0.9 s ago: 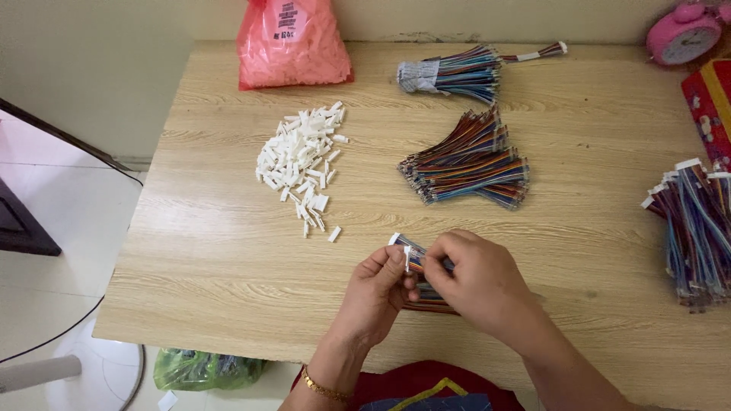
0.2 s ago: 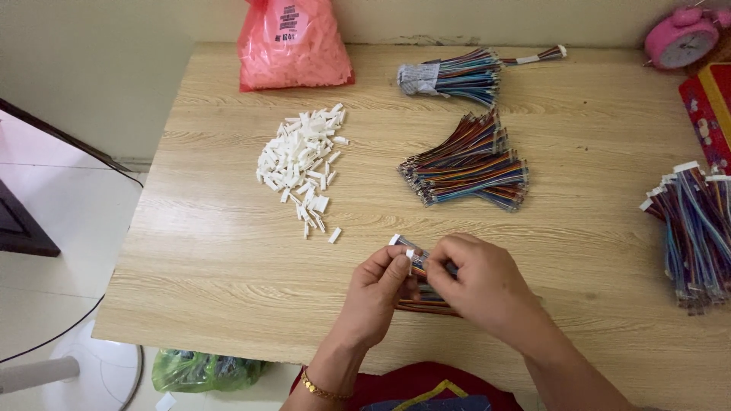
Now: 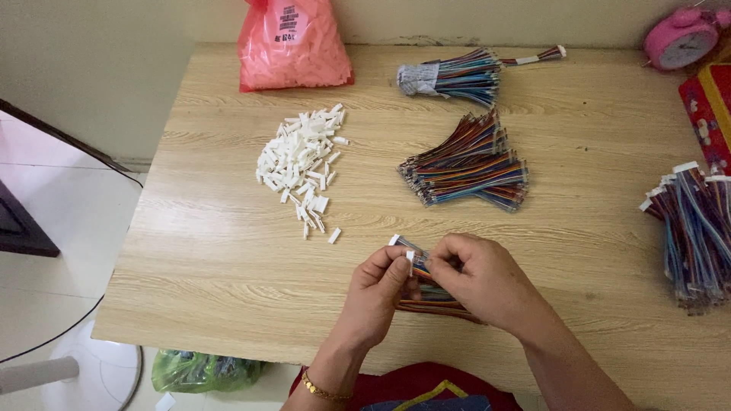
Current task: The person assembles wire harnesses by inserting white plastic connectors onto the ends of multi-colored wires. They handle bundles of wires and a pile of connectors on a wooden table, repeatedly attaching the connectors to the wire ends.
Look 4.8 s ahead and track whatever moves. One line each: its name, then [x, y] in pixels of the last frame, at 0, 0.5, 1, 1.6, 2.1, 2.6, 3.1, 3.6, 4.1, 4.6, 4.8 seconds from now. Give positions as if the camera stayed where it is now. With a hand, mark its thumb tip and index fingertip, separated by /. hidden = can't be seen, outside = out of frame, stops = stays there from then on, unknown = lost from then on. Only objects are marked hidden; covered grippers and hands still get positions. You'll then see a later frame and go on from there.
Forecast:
multi-colored wires with white connector: [420, 265] [419, 264] [422, 266] [419, 269] [418, 264] [420, 268] [430, 272] [427, 276] [422, 273] [408, 274] [405, 276]
left hand: [405, 259]/[417, 259] [402, 258]/[415, 258] [407, 261]/[420, 256] [406, 264]/[417, 260] [406, 261]/[416, 258] [408, 265]/[417, 265] [415, 265]/[423, 267] [414, 271]/[422, 272] [410, 272]/[417, 276] [394, 268]/[403, 266] [392, 270]/[401, 269]
right hand: [431, 263]/[436, 271] [431, 263]/[436, 269] [432, 266]/[440, 268] [426, 272]/[436, 269] [427, 267]/[437, 265] [429, 267]/[437, 269] [438, 276]/[447, 274] [434, 275]/[441, 278] [426, 278]/[436, 281] [411, 274]/[419, 278] [406, 275]/[414, 278]

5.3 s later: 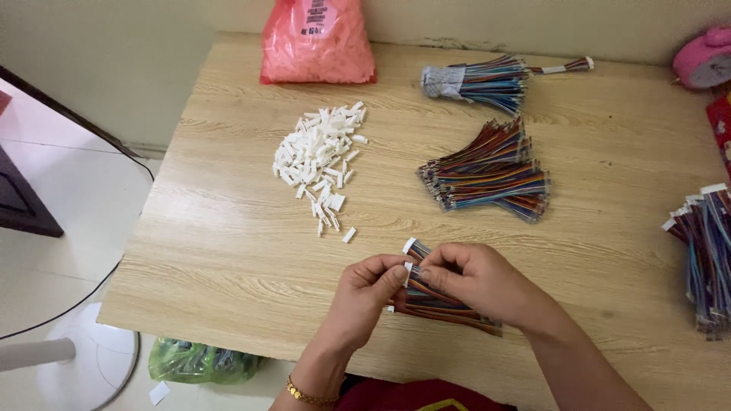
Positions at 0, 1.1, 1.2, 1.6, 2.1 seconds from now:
left hand: [403, 269]/[413, 268] [383, 256]/[396, 255] [385, 257]/[398, 256] [395, 263]/[409, 261] [407, 270]/[416, 264]
right hand: [423, 272]/[425, 281] [422, 273]/[428, 255] [421, 274]/[430, 256] [430, 272]/[436, 268] [422, 276]/[428, 278]

